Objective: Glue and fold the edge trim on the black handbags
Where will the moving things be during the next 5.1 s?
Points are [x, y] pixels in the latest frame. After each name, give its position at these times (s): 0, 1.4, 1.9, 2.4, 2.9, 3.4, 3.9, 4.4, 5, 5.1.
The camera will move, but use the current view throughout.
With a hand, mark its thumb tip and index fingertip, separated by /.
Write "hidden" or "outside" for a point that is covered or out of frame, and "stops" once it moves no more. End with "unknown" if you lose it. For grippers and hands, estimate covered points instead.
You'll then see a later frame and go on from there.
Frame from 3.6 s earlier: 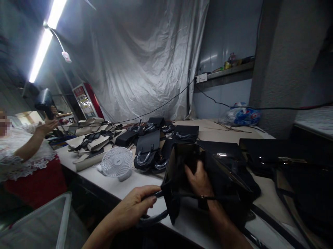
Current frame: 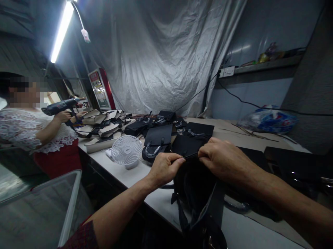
black handbag with plastic-wrapped handles: [199, 201] [201, 195] [200, 195] [200, 188] [199, 188] [199, 187] [196, 189] [223, 188] stops
left hand: [184, 160]/[184, 168] [193, 158]/[188, 162] [191, 157]/[186, 161] [206, 152]/[205, 152] [207, 152]/[205, 152] [213, 148]/[213, 148] [193, 141]/[192, 144] [183, 145]/[187, 138] [210, 159]/[211, 160] [209, 156]/[211, 157]
right hand: [202, 155]/[203, 161] [215, 147]/[208, 145] [217, 147]/[209, 150] [224, 146]/[216, 143] [223, 145]/[217, 148] [220, 144]/[216, 146] unknown

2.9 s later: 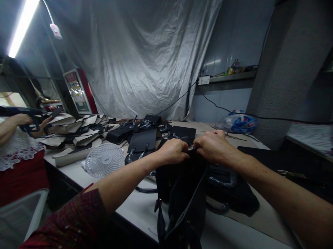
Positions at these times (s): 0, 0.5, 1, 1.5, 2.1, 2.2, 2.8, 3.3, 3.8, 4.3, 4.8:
black handbag with plastic-wrapped handles: [182, 195] [182, 194] [180, 196] [203, 193] [204, 192] [203, 192] [213, 185] [214, 181] [210, 179] [206, 178] [205, 179]
left hand: [188, 157]/[186, 157] [193, 153]/[194, 153] [175, 147]/[175, 149] [166, 151]/[170, 143] [190, 164]/[192, 165] [190, 161]/[192, 162] [192, 155]/[192, 156] [192, 151]/[193, 152] [190, 151]/[191, 152] [188, 150]/[189, 151] [186, 150]/[186, 150]

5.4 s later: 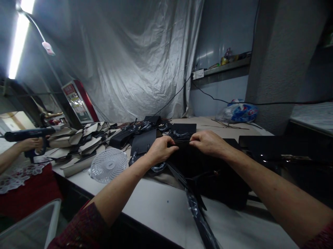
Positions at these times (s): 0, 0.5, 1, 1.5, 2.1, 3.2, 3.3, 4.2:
black handbag with plastic-wrapped handles: [206, 173] [204, 173] [205, 174] [205, 175] [203, 175] [200, 175] stops
left hand: [175, 148]/[174, 146] [173, 144]/[173, 147] [173, 144]/[172, 147] [172, 145]/[172, 147] [169, 150]/[169, 148] [166, 147]/[163, 146] [166, 148]/[164, 144] [168, 145]/[167, 145]
right hand: [189, 142]/[192, 144] [188, 142]/[192, 145] [189, 142]/[190, 144] [179, 142]/[182, 143] [177, 145]/[179, 144] [169, 144]/[174, 144] stops

